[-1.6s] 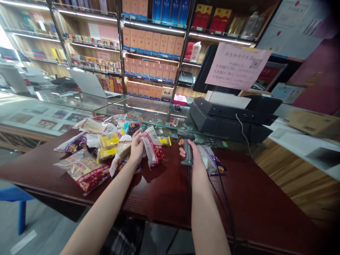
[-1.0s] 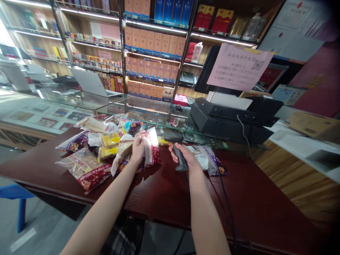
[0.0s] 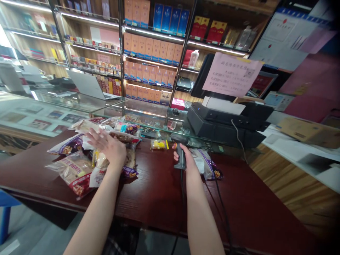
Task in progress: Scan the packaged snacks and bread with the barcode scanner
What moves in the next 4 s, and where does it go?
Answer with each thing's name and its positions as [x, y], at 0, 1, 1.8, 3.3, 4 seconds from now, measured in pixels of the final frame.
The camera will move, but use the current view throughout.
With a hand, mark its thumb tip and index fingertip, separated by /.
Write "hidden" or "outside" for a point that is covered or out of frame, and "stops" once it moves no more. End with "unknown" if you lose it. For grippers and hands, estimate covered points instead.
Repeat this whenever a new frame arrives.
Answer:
black handheld barcode scanner: [181, 154] [180, 154] [187, 153] [183, 153] [181, 153]
small yellow snack packet: [159, 145] [159, 145] [159, 145] [152, 147] [148, 139]
left hand: [119, 139]/[106, 125] [152, 154]/[158, 147] [157, 158]/[155, 148] [156, 158]/[154, 150] [142, 140]/[145, 140]
right hand: [180, 144]/[176, 145] [180, 143]/[176, 145] [190, 143]/[185, 147] [185, 143]/[180, 147] [181, 142]/[177, 146]

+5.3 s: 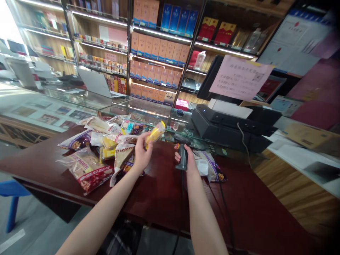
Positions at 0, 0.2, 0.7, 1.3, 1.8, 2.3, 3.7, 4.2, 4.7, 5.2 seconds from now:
black handheld barcode scanner: [182, 154] [186, 154] [193, 151] [196, 161] [188, 160] [187, 160] [184, 163] [185, 162] [191, 157] [198, 157]
small yellow snack packet: [155, 133] [141, 114] [131, 123] [120, 133] stops
white wrapped triangular sandwich: [201, 165] [201, 165] [201, 165] [185, 155] [172, 156] [167, 143] [167, 140] [165, 139] [159, 141] [160, 144]
left hand: [151, 140]/[151, 134] [137, 123]/[136, 116] [137, 132]/[136, 130] [172, 161]/[172, 157] [175, 160]/[170, 150] [169, 152]/[161, 140] [166, 151]/[158, 139] [160, 150]/[158, 138] [162, 156]/[161, 148] [164, 155]/[166, 151]
right hand: [184, 144]/[179, 145] [188, 144]/[183, 145] [192, 144]/[190, 145] [195, 152]/[191, 154] [189, 154]/[186, 153] [186, 154]/[183, 152] [183, 154]/[179, 156] [184, 154]/[179, 155] [190, 152]/[187, 151] [197, 152]/[195, 154]

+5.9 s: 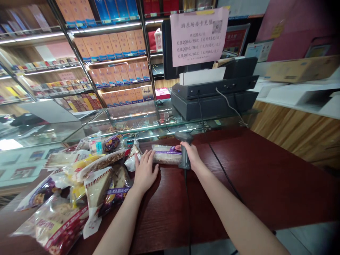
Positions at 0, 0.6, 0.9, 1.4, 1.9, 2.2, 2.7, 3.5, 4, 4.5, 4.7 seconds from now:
black handheld barcode scanner: [185, 149] [185, 148] [185, 148] [185, 148] [185, 146] [179, 157] [177, 158] [180, 155] [173, 153] [161, 161] [159, 161]
purple and clear bread packet: [167, 154] [166, 157] [166, 157] [165, 157] [153, 150] [146, 146] [147, 147] [150, 150] [151, 150] [147, 147] [147, 147]
left hand: [156, 164]/[155, 152] [162, 168]/[153, 153] [162, 169]/[153, 155] [157, 164]/[147, 157] [146, 159]/[141, 149] [141, 157]/[136, 144] [141, 158]/[136, 145] [147, 156]/[137, 148] [151, 157]/[148, 150] [156, 158]/[159, 158] [155, 157]/[158, 157]
right hand: [181, 142]/[180, 144] [182, 141]/[181, 142] [183, 140]/[182, 142] [182, 141]/[180, 143] [184, 140]/[181, 141] [175, 148]/[169, 151] [172, 152]/[169, 155] [178, 143]/[172, 149] [175, 148]/[167, 148] [161, 159]/[157, 154] [161, 161]/[156, 155]

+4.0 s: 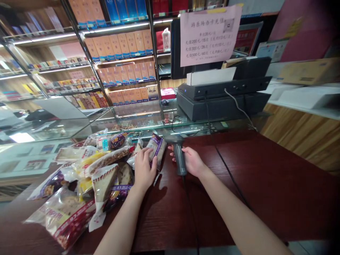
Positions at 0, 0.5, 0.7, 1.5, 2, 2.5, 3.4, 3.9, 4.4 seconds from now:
black handheld barcode scanner: [178, 153] [166, 160] [164, 161] [137, 152] [138, 153] [148, 156] [150, 155] [151, 156] [151, 158]
purple and clear bread packet: [156, 149] [152, 146] [152, 146] [162, 150] [170, 154] [176, 146] [180, 143] stops
left hand: [156, 157]/[153, 149] [161, 158]/[163, 158] [160, 157]/[163, 156] [137, 147]/[148, 149] [138, 148]/[144, 148] [147, 151]/[157, 153] [148, 151]/[157, 154] [150, 151]/[158, 155] [150, 151]/[160, 156]
right hand: [181, 149]/[172, 148] [166, 159]/[162, 153] [166, 160]/[161, 154] [169, 158]/[169, 156] [174, 160]/[181, 148] [178, 152]/[184, 144] [184, 148]/[190, 140] stops

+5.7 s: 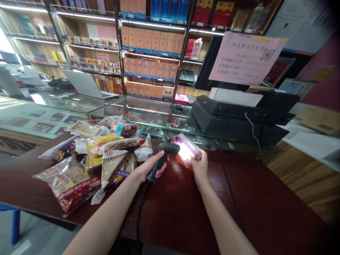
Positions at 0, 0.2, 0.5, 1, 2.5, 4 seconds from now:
black handheld barcode scanner: [162, 157] [162, 157] [152, 143] [151, 142] [148, 148] [162, 159]
white wrapped triangular sandwich: [144, 150] [144, 150] [144, 150] [144, 150] [184, 152] [188, 146]
purple and clear bread packet: [187, 149] [187, 149] [190, 153] [202, 158] [220, 172] [220, 172]
left hand: [164, 151]/[168, 161] [164, 151]/[169, 160] [157, 144]/[158, 149] [156, 145]/[154, 148] [146, 142]/[154, 144] [164, 150]/[172, 159]
right hand: [189, 155]/[197, 149] [189, 155]/[197, 149] [195, 156]/[203, 148] [194, 160]/[197, 157] [188, 155]/[194, 149] [200, 154]/[195, 150]

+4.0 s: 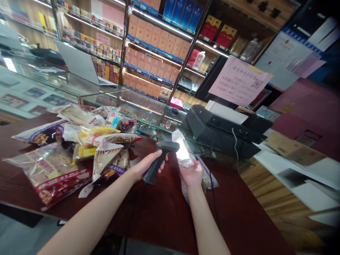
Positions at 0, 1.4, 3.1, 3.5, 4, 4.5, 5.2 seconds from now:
black handheld barcode scanner: [159, 159] [155, 151] [45, 144] [104, 139] [125, 141] stops
red and clear bread packet: [118, 138] [118, 138] [143, 141] [158, 149] [158, 150] [166, 140] [161, 136]
white wrapped triangular sandwich: [183, 149] [189, 159] [186, 160] stops
left hand: [162, 150]/[168, 160] [157, 145]/[164, 152] [40, 140]/[59, 148] [101, 131]/[115, 142] [124, 135]/[134, 143] [124, 137]/[135, 145] [125, 138]/[133, 147]
right hand: [193, 159]/[188, 154] [185, 162]/[188, 156] [155, 142]/[159, 137] [173, 146]/[176, 144] [170, 147]/[173, 143] [173, 145]/[178, 141] [166, 145]/[175, 137]

